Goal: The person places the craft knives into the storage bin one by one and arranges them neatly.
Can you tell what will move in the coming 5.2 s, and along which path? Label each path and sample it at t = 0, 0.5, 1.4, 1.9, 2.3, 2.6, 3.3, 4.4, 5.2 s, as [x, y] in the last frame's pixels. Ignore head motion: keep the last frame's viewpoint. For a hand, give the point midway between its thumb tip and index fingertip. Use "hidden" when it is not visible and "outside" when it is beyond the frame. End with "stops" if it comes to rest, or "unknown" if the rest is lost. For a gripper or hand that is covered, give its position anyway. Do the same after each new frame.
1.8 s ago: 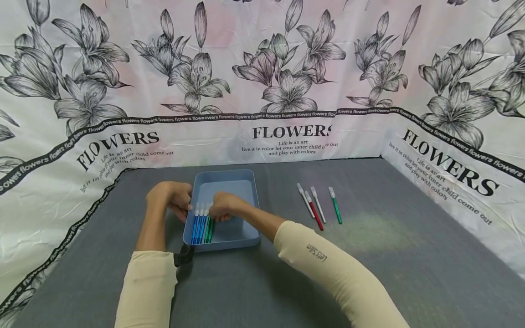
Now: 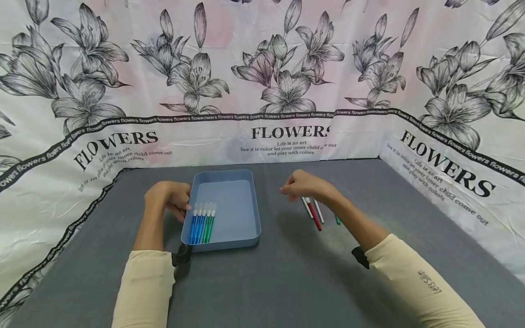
green craft knife with clear cap: [335, 208] [335, 208] [334, 205] [325, 202] [304, 201] [287, 202] [245, 202] [214, 224] [213, 223]
right hand: [285, 194] [320, 195] [336, 202] [328, 199] [308, 200] [293, 201] [251, 199] [222, 215] [222, 219]

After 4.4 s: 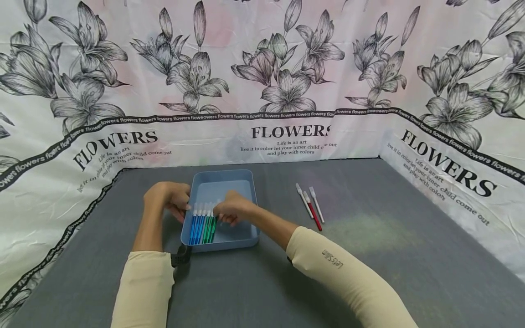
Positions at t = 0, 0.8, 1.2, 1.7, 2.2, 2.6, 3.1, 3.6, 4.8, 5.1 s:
silver craft knife with clear cap: [304, 200] [304, 200] [304, 200] [304, 200] [304, 200] [304, 200] [304, 200] [303, 200] [297, 197] [291, 196]
right hand: [222, 215] [221, 220] [221, 218] [239, 204] [270, 190] [299, 190] [308, 193] [309, 199] [305, 197] [300, 196]

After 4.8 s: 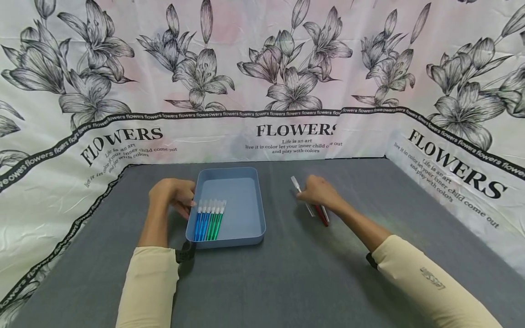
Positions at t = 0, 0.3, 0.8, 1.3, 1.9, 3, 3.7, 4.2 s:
silver craft knife with clear cap: [303, 196] [296, 195] [284, 196] [268, 197] [243, 201] [229, 221] [223, 221] [224, 220]
right hand: [310, 196] [305, 195] [293, 196] [276, 198] [251, 206] [237, 221] [232, 224] [235, 217]

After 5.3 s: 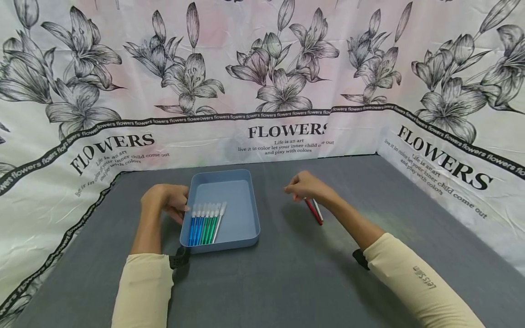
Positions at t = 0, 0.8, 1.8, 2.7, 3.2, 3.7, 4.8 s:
red craft knife with clear cap: [311, 207] [311, 207] [306, 205] [290, 201] [279, 200] [251, 204] [228, 222]
right hand: [289, 191] [318, 199] [311, 201] [295, 197] [285, 194] [261, 200] [236, 215]

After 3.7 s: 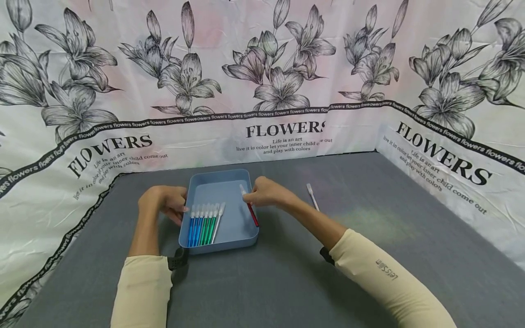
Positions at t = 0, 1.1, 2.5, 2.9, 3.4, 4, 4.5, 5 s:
red craft knife with clear cap: [249, 204] [227, 222] stops
right hand: [259, 200] [235, 215] [250, 207] [268, 199] [300, 188] [321, 191] [320, 199] [319, 200]

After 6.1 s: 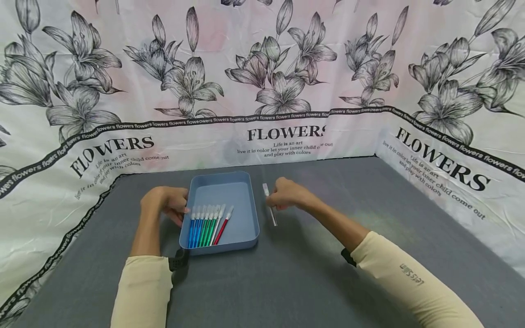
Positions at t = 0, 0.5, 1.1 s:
silver craft knife with clear cap: [270, 204] [246, 211] [234, 225]
right hand: [280, 202] [257, 207] [241, 219]

